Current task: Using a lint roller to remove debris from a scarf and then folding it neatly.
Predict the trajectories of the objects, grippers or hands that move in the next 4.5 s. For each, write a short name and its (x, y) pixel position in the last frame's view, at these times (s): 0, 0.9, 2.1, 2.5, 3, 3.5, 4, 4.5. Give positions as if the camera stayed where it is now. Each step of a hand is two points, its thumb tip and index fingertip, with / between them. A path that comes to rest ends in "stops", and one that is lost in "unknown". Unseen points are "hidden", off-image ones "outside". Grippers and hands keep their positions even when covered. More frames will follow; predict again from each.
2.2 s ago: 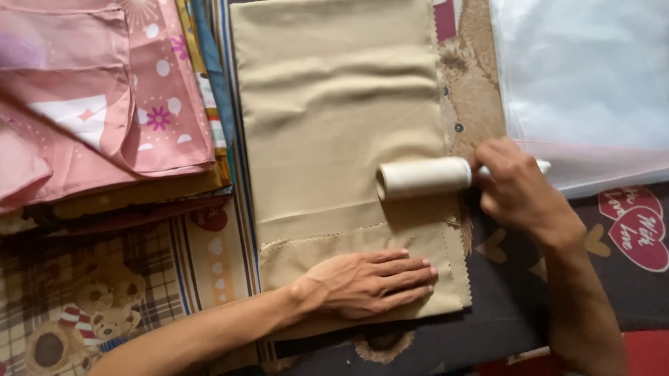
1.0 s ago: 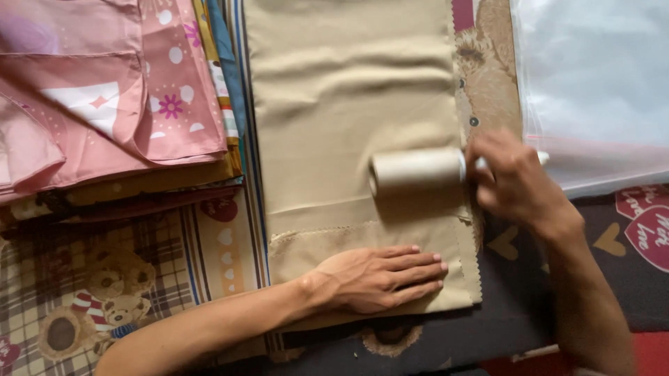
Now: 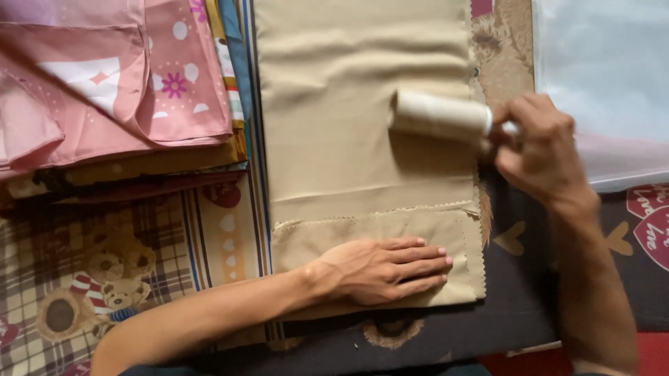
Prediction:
white lint roller: (461, 118) (426, 148) (392, 153) (393, 141) (388, 99) (390, 85) (390, 107) (351, 176)
right hand: (495, 141)/(501, 131) (471, 163)/(465, 151) (438, 160)/(432, 158) (439, 148)/(433, 144) (431, 110)/(428, 108) (432, 101)/(431, 95) (421, 128)/(428, 121) (397, 185)/(393, 183)

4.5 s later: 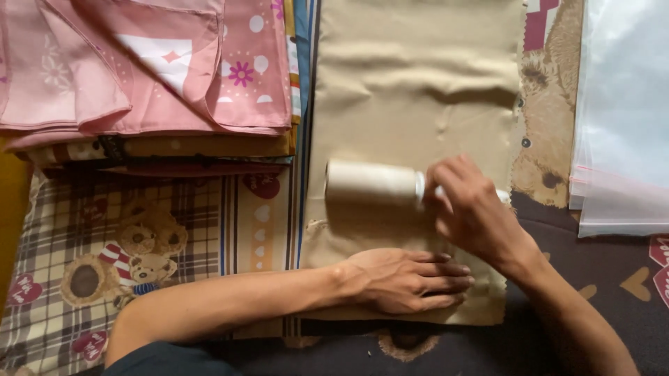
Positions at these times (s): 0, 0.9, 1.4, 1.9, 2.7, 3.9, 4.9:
white lint roller: (395, 185) (369, 205) (373, 147) (375, 107) (580, 149) (569, 154) (569, 154)
beige scarf: (413, 157) (413, 157) (413, 157) (413, 157) (413, 157) (422, 107) (410, 161)
left hand: (431, 304)/(466, 297) (438, 305)/(468, 292) (434, 302)/(466, 298) (432, 301)/(469, 299) (379, 280)/(415, 280) (344, 173)/(330, 150) (318, 260)/(308, 265)
right hand: (436, 200)/(436, 198) (418, 197)/(412, 198) (417, 152)/(414, 155) (422, 119)/(418, 117) (564, 229)/(547, 213) (523, 210)/(538, 156) (512, 279)/(521, 236)

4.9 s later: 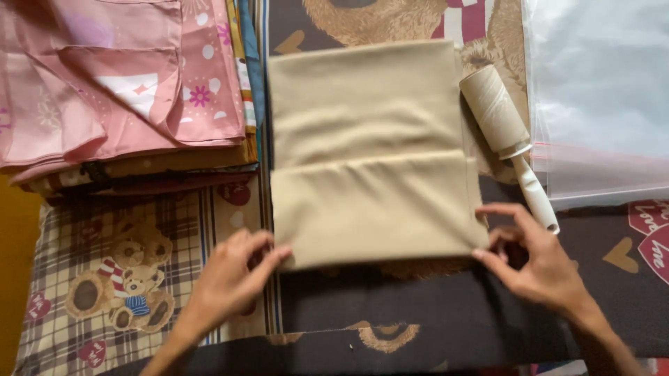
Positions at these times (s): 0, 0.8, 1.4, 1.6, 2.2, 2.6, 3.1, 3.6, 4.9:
white lint roller: (503, 127) (514, 189) (471, 200) (474, 249) (476, 235) (470, 246) (470, 231) (466, 218) (424, 250)
left hand: (287, 254)/(281, 261) (395, 170)/(417, 156) (432, 169)/(449, 157) (430, 175)/(441, 157) (430, 160)/(443, 152) (430, 168)/(456, 162) (423, 177)/(467, 169) (438, 179)/(468, 165) (430, 188)/(462, 157)
right hand: (474, 255)/(478, 211) (558, 213)/(548, 188) (514, 212)/(503, 202) (518, 248)/(507, 247) (518, 235)/(512, 236) (519, 244)/(508, 242) (520, 237)/(508, 234) (517, 234)/(506, 230) (472, 247)/(465, 246)

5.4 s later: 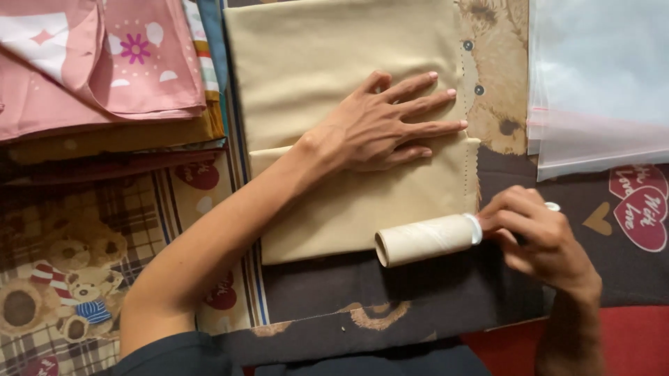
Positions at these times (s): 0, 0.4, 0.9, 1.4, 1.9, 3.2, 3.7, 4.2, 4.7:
white lint roller: (448, 235) (463, 232) (476, 211) (463, 191) (457, 223) (445, 198) (400, 200) (379, 200) (387, 222)
left hand: (432, 158)/(467, 122) (432, 160)/(467, 137) (438, 158)/(471, 134) (435, 158)/(468, 136) (430, 158)/(467, 133) (391, 139)/(389, 124) (392, 135)/(391, 123) (396, 144)/(390, 121) (400, 147)/(378, 125)
right hand: (496, 223)/(488, 231) (515, 223)/(502, 225) (519, 209)/(513, 209) (510, 202)/(499, 196) (503, 221)/(494, 221) (483, 198)/(478, 202) (428, 204)/(430, 203) (414, 205)/(414, 208) (425, 218)/(420, 225)

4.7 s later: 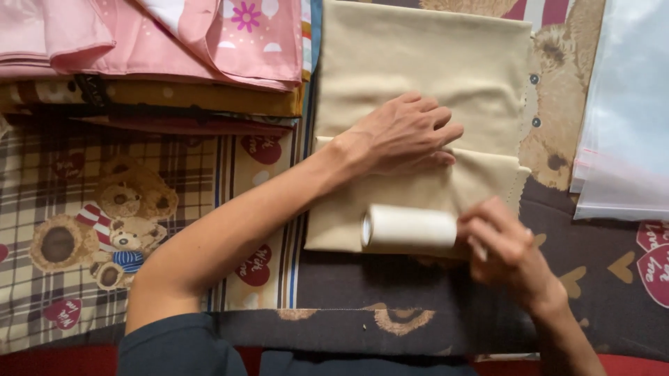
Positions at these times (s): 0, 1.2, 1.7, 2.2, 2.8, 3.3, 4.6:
white lint roller: (431, 229) (437, 214) (430, 238) (436, 246) (388, 201) (373, 210) (371, 244)
left hand: (453, 161)/(436, 135) (456, 158)/(436, 140) (457, 160)/(434, 143) (456, 159)/(434, 142) (432, 159)/(413, 131) (423, 159)/(411, 131) (427, 156)/(409, 132)
right hand: (471, 231)/(465, 237) (476, 223)/(473, 222) (472, 238)/(465, 243) (479, 239)/(474, 245) (427, 206)/(419, 215) (403, 215)/(407, 223) (428, 244)/(408, 238)

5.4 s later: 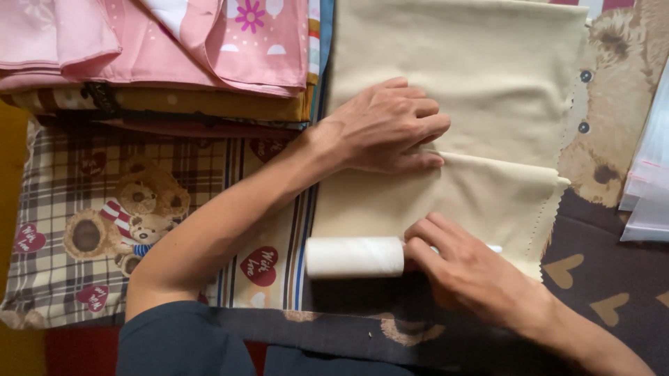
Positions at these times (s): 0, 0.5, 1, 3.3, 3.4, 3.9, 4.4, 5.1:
white lint roller: (377, 257) (381, 245) (392, 214) (526, 125) (439, 169) (391, 199) (393, 198) (400, 187)
left hand: (442, 163)/(424, 137) (443, 164)/(423, 137) (443, 162)/(421, 137) (444, 244)/(468, 232) (429, 296)/(469, 270) (424, 300)/(466, 274) (423, 301)/(467, 275) (426, 302)/(472, 276)
right hand: (438, 256)/(418, 256) (443, 241)/(427, 247) (447, 223)/(435, 229) (537, 171)/(551, 163) (477, 189)/(483, 183) (443, 198)/(432, 200) (445, 201)/(432, 201) (443, 191)/(443, 194)

